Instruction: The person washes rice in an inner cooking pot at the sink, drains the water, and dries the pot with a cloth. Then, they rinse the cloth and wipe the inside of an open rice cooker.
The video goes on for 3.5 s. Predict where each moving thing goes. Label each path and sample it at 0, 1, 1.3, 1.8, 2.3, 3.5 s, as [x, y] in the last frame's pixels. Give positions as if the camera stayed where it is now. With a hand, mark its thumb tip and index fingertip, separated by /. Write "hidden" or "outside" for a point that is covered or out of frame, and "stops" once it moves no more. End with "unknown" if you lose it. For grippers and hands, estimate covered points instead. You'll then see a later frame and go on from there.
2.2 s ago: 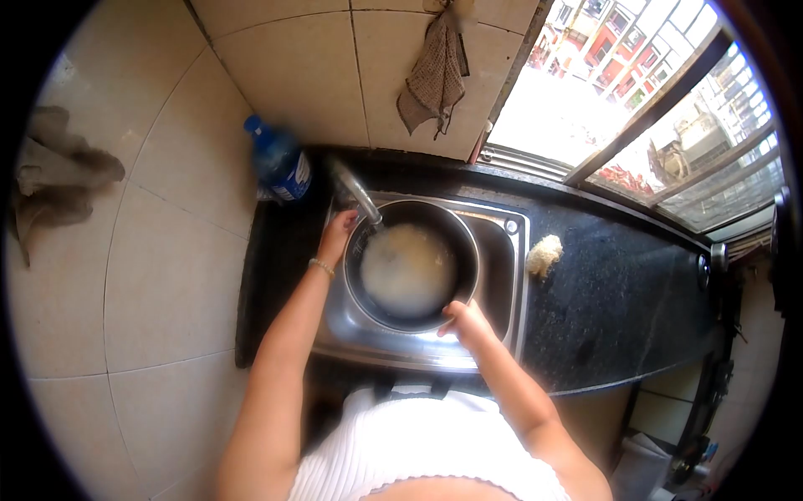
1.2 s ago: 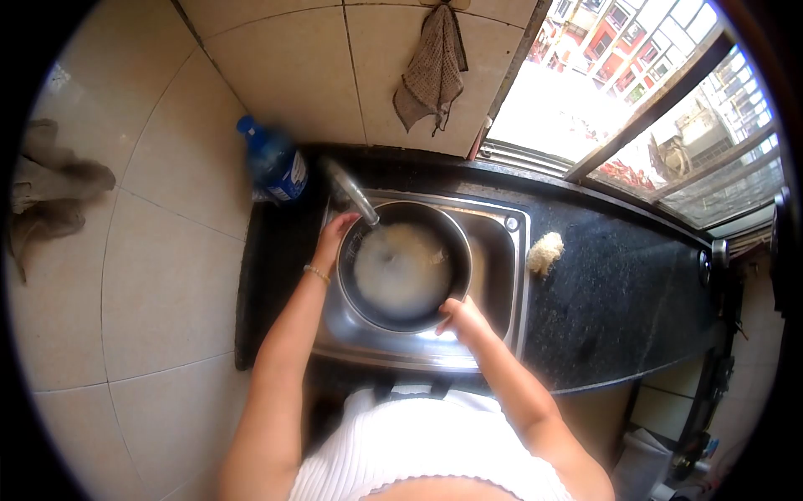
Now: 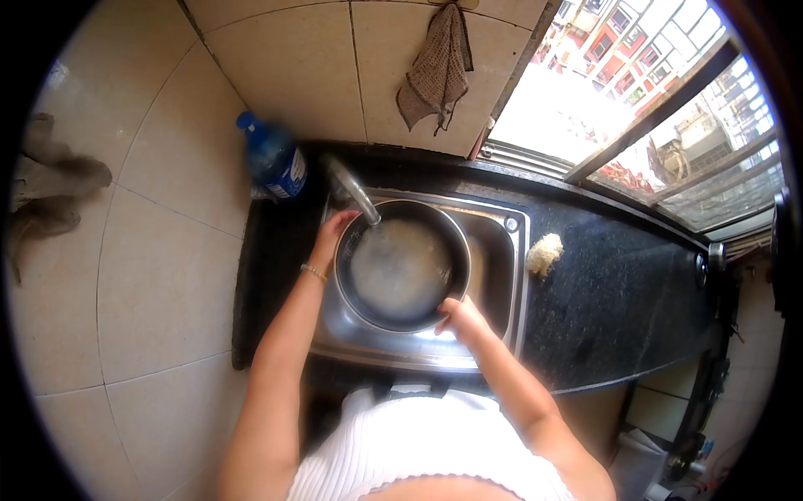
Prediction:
dark inner cooking pot: [401, 266] [401, 252] [399, 254] [400, 265] [406, 262] [464, 333]
left hand: [356, 222]/[359, 214] [357, 198]/[360, 187] [355, 198]/[357, 184] [353, 210]/[353, 200] [365, 199]/[361, 178] [411, 346]/[415, 341]
right hand: [441, 303]/[438, 298] [435, 297]/[433, 291] [434, 298]/[430, 293] [435, 307]/[431, 302] [440, 307]/[435, 302] [515, 359]/[521, 333]

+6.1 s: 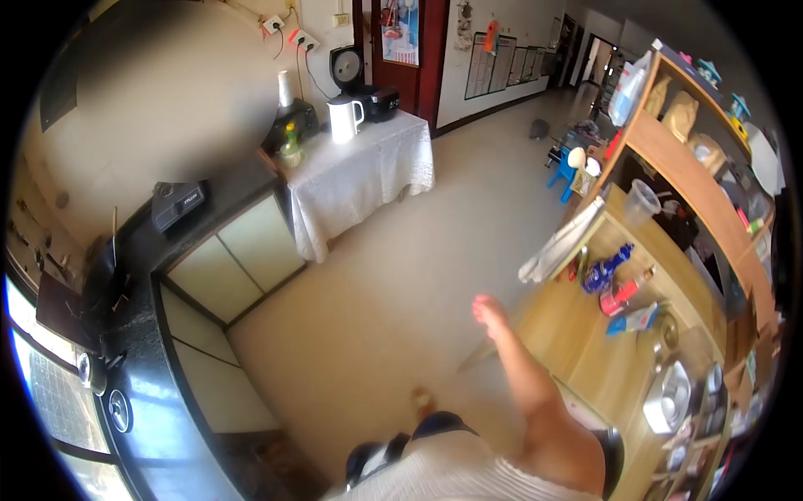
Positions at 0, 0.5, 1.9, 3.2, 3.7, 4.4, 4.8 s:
left hand: [216, 500]/[214, 499] [356, 371]/[357, 365] outside outside outside outside unknown
right hand: [475, 302]/[476, 298] [557, 348]/[556, 345] unknown

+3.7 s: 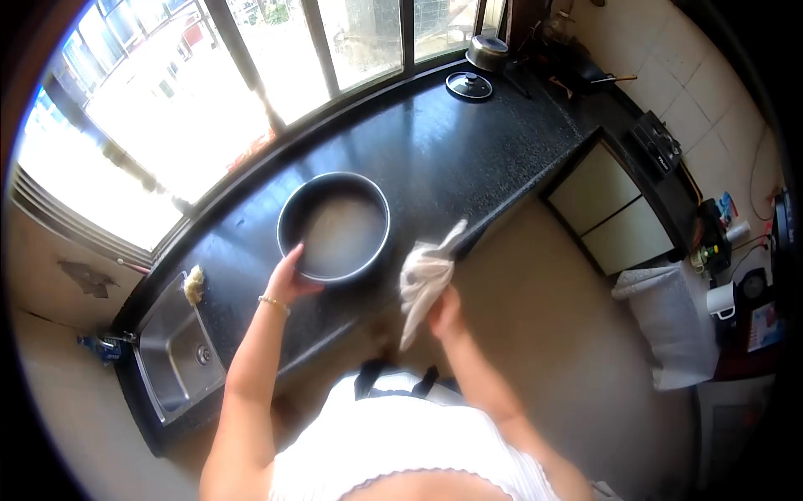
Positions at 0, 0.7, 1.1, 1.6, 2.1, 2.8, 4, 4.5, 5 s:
dark inner cooking pot: [334, 228] [322, 190] [307, 169] [314, 159] [330, 134] [359, 156] [370, 164] [360, 151] [372, 129]
light beige cloth: [425, 278] [375, 184] [370, 200] [350, 146] [399, 186] hidden [412, 161] [432, 164] [427, 171]
left hand: [302, 247]/[312, 256] [294, 264]/[297, 254] [271, 256]/[273, 242] [277, 256]/[282, 244] [291, 236]/[294, 225] [282, 189]/[262, 176] [307, 248]/[317, 237] [301, 230]/[309, 225] [323, 212]/[328, 211]
right hand: [445, 281]/[420, 271] [370, 162]/[355, 165] [345, 179]/[339, 172] [338, 151]/[334, 141] [372, 174]/[368, 160] [366, 179]/[364, 164] [394, 132]/[391, 120] [391, 190]/[404, 164] [394, 160]/[398, 142]

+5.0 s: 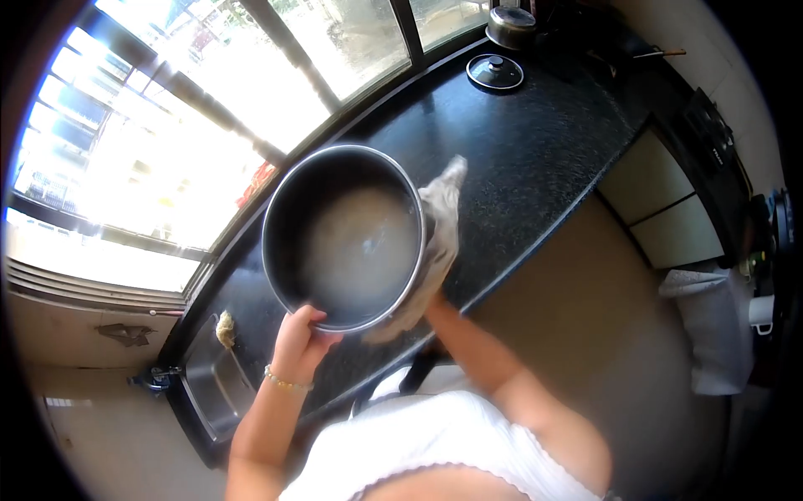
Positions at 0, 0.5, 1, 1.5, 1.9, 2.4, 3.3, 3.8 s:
dark inner cooking pot: [344, 239] [342, 250] [365, 270] [366, 305] [370, 305] [342, 309] [292, 338] [414, 277]
light beige cloth: [437, 248] [444, 297] [463, 341] [471, 349] [462, 286] [427, 281] [347, 242] [355, 259]
left hand: [319, 310]/[325, 307] [314, 319]/[324, 310] [322, 341]/[337, 337] [356, 229]/[375, 200] [300, 301]/[314, 289] [298, 351]/[301, 336] [269, 385]/[271, 373] [364, 311]/[371, 304]
right hand: [393, 240]/[399, 205] [411, 269]/[409, 234] [379, 267]/[377, 236] [392, 286]/[392, 253] [434, 285]/[436, 251] [426, 304]/[424, 284] [346, 241]/[345, 221] [478, 258]/[480, 245]

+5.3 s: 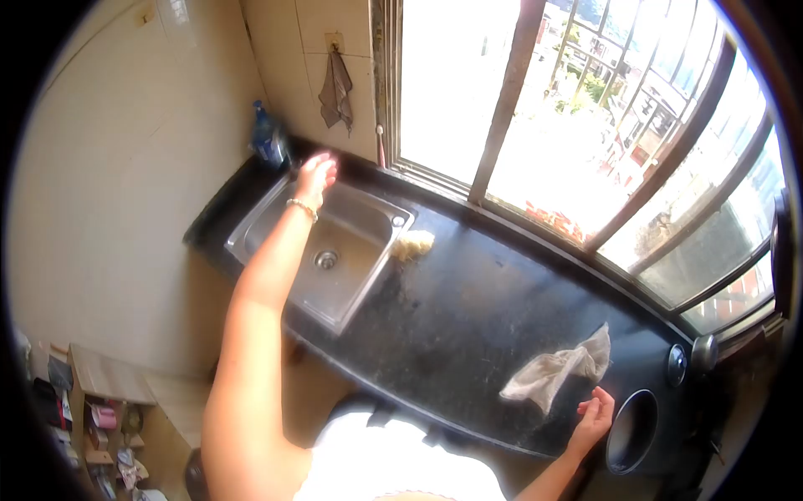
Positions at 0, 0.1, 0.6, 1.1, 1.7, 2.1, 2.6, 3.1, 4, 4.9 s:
brown striped dishcloth: [335, 91] [335, 91] [349, 68] [312, 197] [279, 177] [294, 200] [274, 200] [287, 189] [294, 175] [298, 218]
left hand: [327, 159]/[327, 155] [316, 132]/[316, 131] [323, 64]/[324, 65] [305, 199]/[314, 193] [292, 176]/[297, 169] [285, 189]/[296, 189] [283, 187]/[290, 188] [289, 184]/[297, 184] [300, 160]/[308, 167] [309, 211]/[315, 214]
right hand: [596, 398]/[597, 388] [569, 389]/[567, 381] [532, 342]/[527, 335] [310, 194]/[331, 177] [282, 177]/[288, 168] [304, 190]/[309, 186] [275, 186]/[282, 190] [286, 175]/[293, 176] [303, 161]/[301, 163] [287, 195]/[295, 200]

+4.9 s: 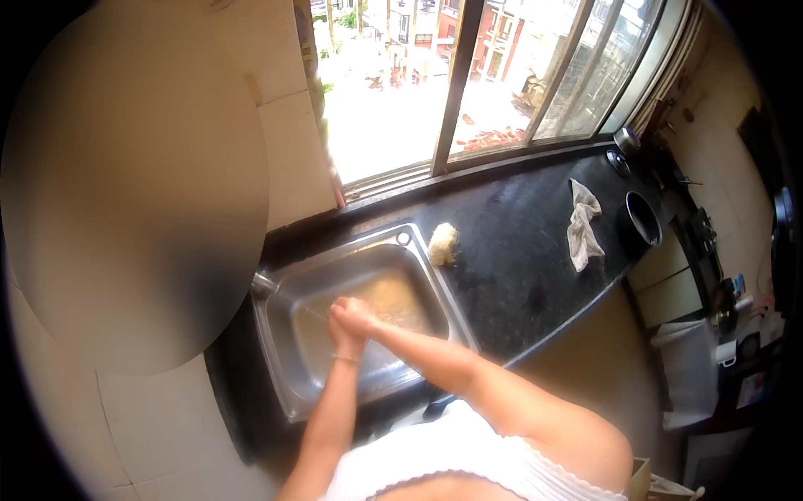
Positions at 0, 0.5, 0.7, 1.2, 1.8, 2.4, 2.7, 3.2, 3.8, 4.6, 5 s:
brown striped dishcloth: [348, 321] [349, 315] [351, 328] [552, 359] [681, 365] [716, 386] [716, 396] [740, 392] [732, 388] stops
left hand: [334, 306]/[345, 302] [340, 308]/[349, 302] [333, 310]/[340, 308] [553, 335]/[554, 328] [666, 347]/[668, 347] [726, 393]/[723, 398] [733, 385]/[731, 390] [733, 365]/[731, 364] [727, 351]/[726, 350] [737, 366]/[738, 363] [734, 371]/[736, 364]
right hand: [334, 311]/[336, 308] [345, 298]/[343, 305] [361, 297]/[342, 305] [576, 362]/[566, 327] [703, 363]/[705, 356] [709, 402]/[707, 398] [718, 387]/[717, 388] [742, 387]/[741, 388] [734, 382]/[732, 387] [735, 384]/[735, 384] [736, 381]/[736, 378]

